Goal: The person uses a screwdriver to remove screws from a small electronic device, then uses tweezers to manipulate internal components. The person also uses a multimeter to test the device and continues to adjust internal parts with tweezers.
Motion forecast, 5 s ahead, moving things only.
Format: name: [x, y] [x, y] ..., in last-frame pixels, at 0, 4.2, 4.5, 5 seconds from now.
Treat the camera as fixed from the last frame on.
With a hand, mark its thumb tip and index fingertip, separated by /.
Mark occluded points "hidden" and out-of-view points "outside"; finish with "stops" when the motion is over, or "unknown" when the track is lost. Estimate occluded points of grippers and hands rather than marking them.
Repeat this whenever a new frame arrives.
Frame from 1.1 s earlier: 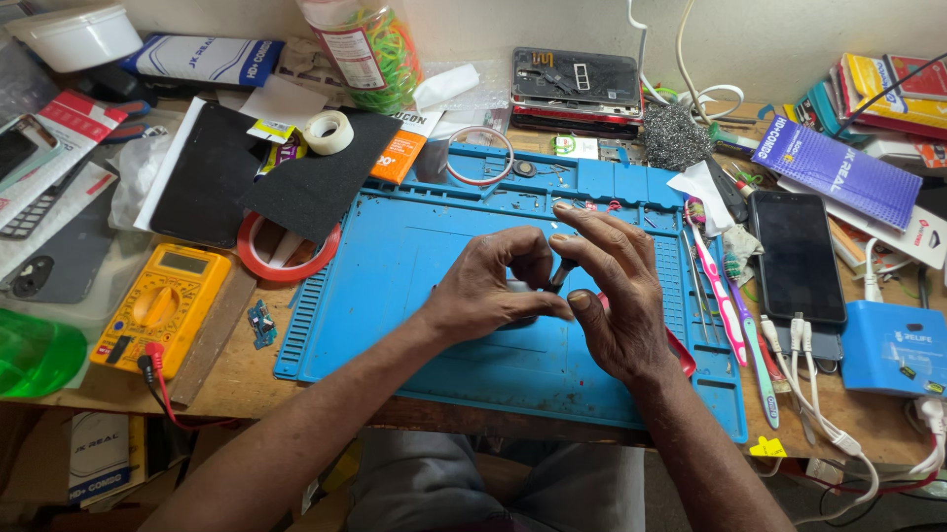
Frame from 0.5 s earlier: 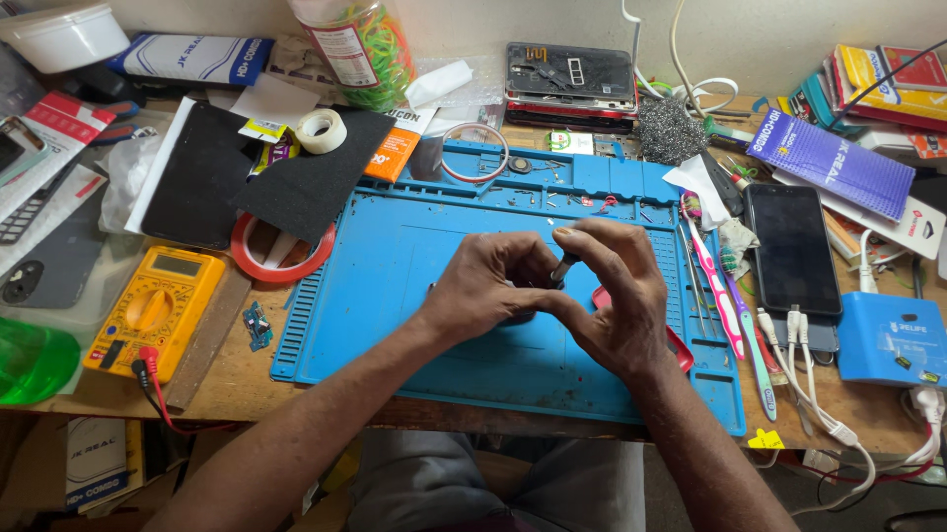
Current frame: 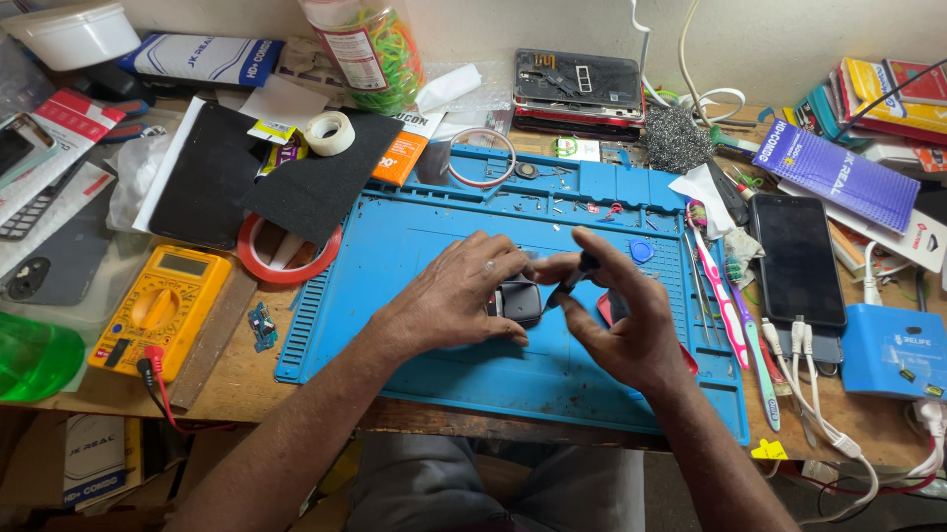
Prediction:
red and black keypad phone: [496, 303] [535, 288] [517, 298] [503, 303]
black and silver precision screwdriver: [571, 279] hidden [690, 292] [596, 287]
left hand: [519, 349]/[527, 279] [549, 311]/[557, 265] [531, 329]/[536, 279] [517, 333]/[523, 287]
right hand: [560, 305]/[575, 228] outside [647, 299]/[735, 233] [567, 300]/[625, 254]

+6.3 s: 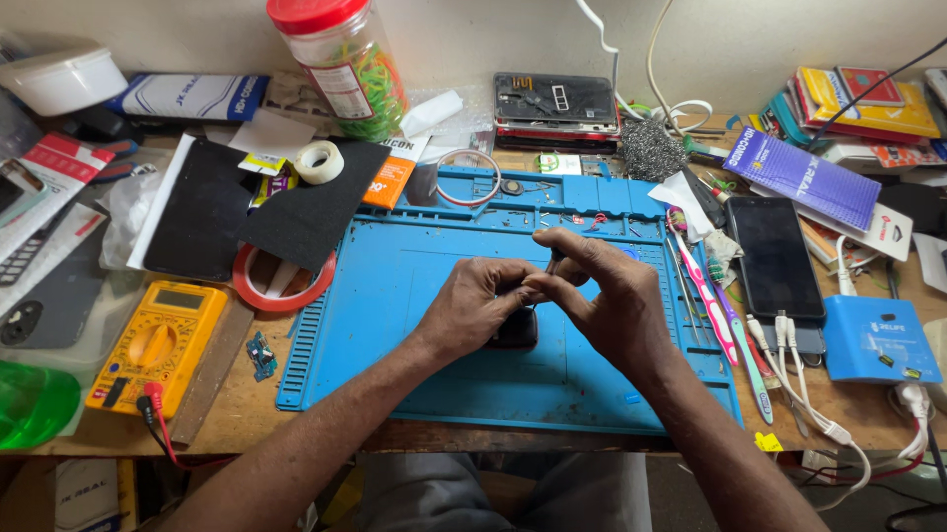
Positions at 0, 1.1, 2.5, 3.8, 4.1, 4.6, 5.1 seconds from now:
left hand: [544, 291]/[548, 291] [550, 299]/[551, 275] [547, 294]/[540, 249] [547, 292]/[545, 235] stops

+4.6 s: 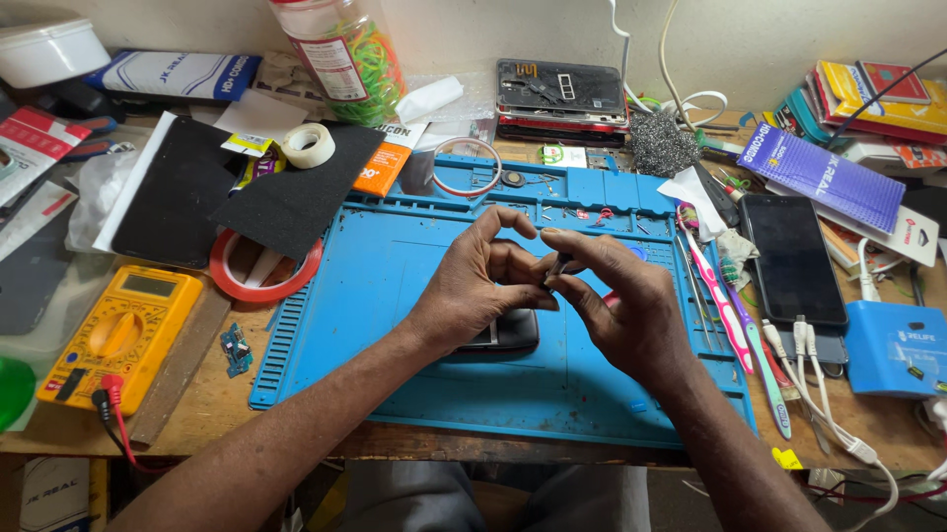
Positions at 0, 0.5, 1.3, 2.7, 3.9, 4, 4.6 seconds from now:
black and silver precision screwdriver: [556, 267] [552, 270] [553, 268] [578, 285] [613, 225] [592, 232] [577, 283]
left hand: [546, 291]/[537, 238] [552, 297]/[544, 239] [546, 293]/[558, 241] [512, 363]/[521, 304] [494, 268]/[507, 263] [493, 268]/[506, 265] [506, 385]/[510, 320]
right hand: [548, 286]/[548, 226] [544, 294]/[553, 226] [547, 292]/[565, 219] [553, 309]/[563, 235] [585, 267]/[655, 184] [574, 265]/[615, 188] [553, 286]/[554, 262]

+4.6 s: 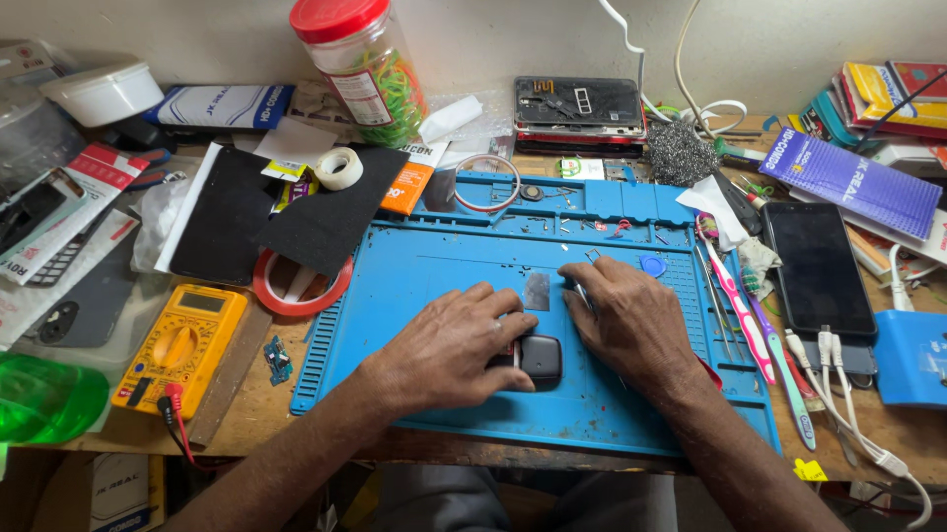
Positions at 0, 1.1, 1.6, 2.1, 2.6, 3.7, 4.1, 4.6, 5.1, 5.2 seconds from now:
red and black keypad phone: [513, 358] [536, 290] [540, 290] [519, 276] [503, 271] [440, 241] [464, 243] [503, 280] [506, 290] [502, 289]
black and silver precision screwdriver: [583, 299] hidden hidden hidden [607, 324] stops
left hand: [524, 394]/[526, 331] [493, 232]/[535, 230] [503, 238]/[541, 235] [471, 223]/[508, 220] [451, 221]/[488, 217] [386, 200]/[423, 164] [411, 198]/[457, 171] [469, 220]/[505, 222] [487, 223]/[507, 245] [484, 222]/[500, 246]
right hand: [569, 297]/[569, 274] [554, 313]/[540, 272] [554, 307]/[534, 270] [528, 346]/[524, 279] [523, 335]/[511, 298] [677, 295]/[666, 268] [708, 311]/[704, 287] [691, 366]/[721, 328] [639, 388]/[638, 358] [646, 391]/[645, 360]

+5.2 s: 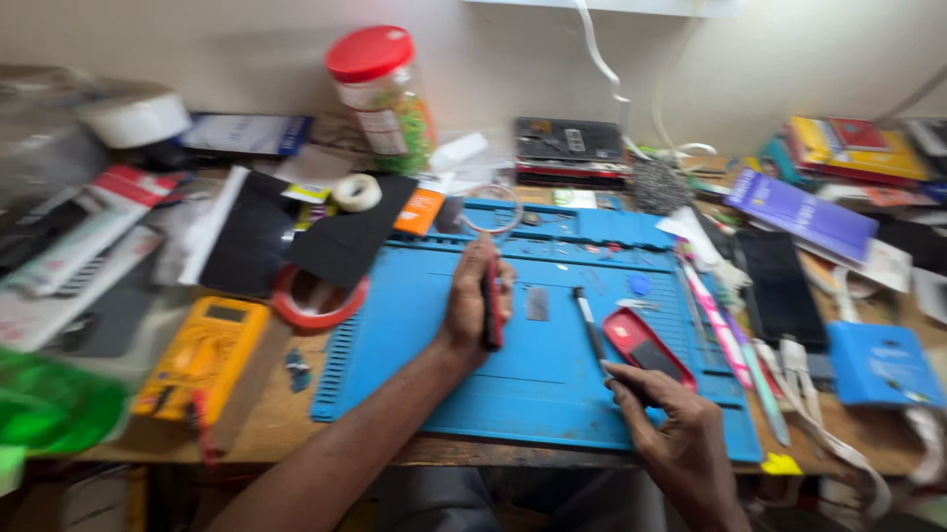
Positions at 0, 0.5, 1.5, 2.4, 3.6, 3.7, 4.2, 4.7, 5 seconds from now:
red and black keypad phone: [490, 301] [470, 300] [502, 300] [505, 302] [498, 297] [494, 297] [486, 282] [518, 284] [534, 299]
blue plastic pry pick: [639, 284] [639, 284] [612, 285] [540, 325] [497, 288] [491, 281] [466, 247] [528, 267] [547, 282]
left hand: [477, 239]/[489, 262] [456, 242]/[472, 262] [479, 242]/[491, 259] [481, 245]/[494, 263] [475, 243]/[489, 265] [474, 242]/[488, 263] [467, 243]/[495, 255] [540, 300]/[519, 232] [549, 313]/[546, 244]
right hand: [619, 391]/[617, 364] [785, 390]/[785, 372] [611, 304]/[613, 291] [540, 336]/[545, 322] [510, 304]/[517, 291] [505, 296]/[512, 283] [485, 259]/[493, 248] [536, 282]/[547, 271] [553, 293]/[564, 280]

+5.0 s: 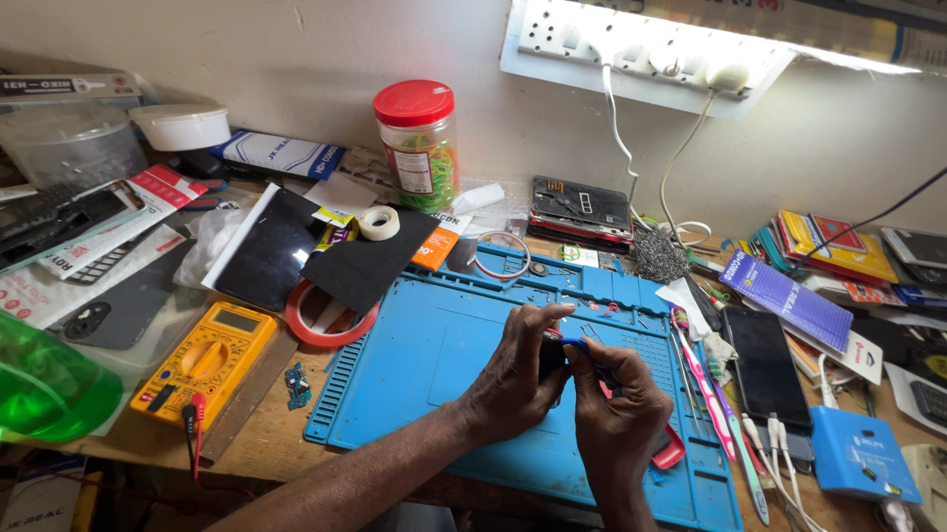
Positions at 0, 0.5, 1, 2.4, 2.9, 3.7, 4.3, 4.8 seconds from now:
red and black keypad phone: [552, 356] [567, 372] [570, 375] [550, 389] [538, 387] [534, 384] [516, 382] [526, 384]
blue plastic pry pick: [573, 343] [594, 357] [592, 361] [587, 396] [572, 395] [539, 377] [506, 371] [534, 346]
left hand: [563, 371]/[570, 306] [597, 398]/[576, 350] [592, 402]/[577, 359] [552, 414]/[544, 384] [543, 410]/[535, 387] [544, 409]/[534, 386] [480, 382]/[496, 364] [484, 379]/[496, 361]
right hand: [570, 353]/[582, 342] [598, 370]/[606, 352] [599, 376]/[604, 356] [589, 410]/[598, 392] [581, 406]/[582, 390] [553, 387]/[547, 370] [516, 379]/[515, 364] [548, 359]/[549, 336]

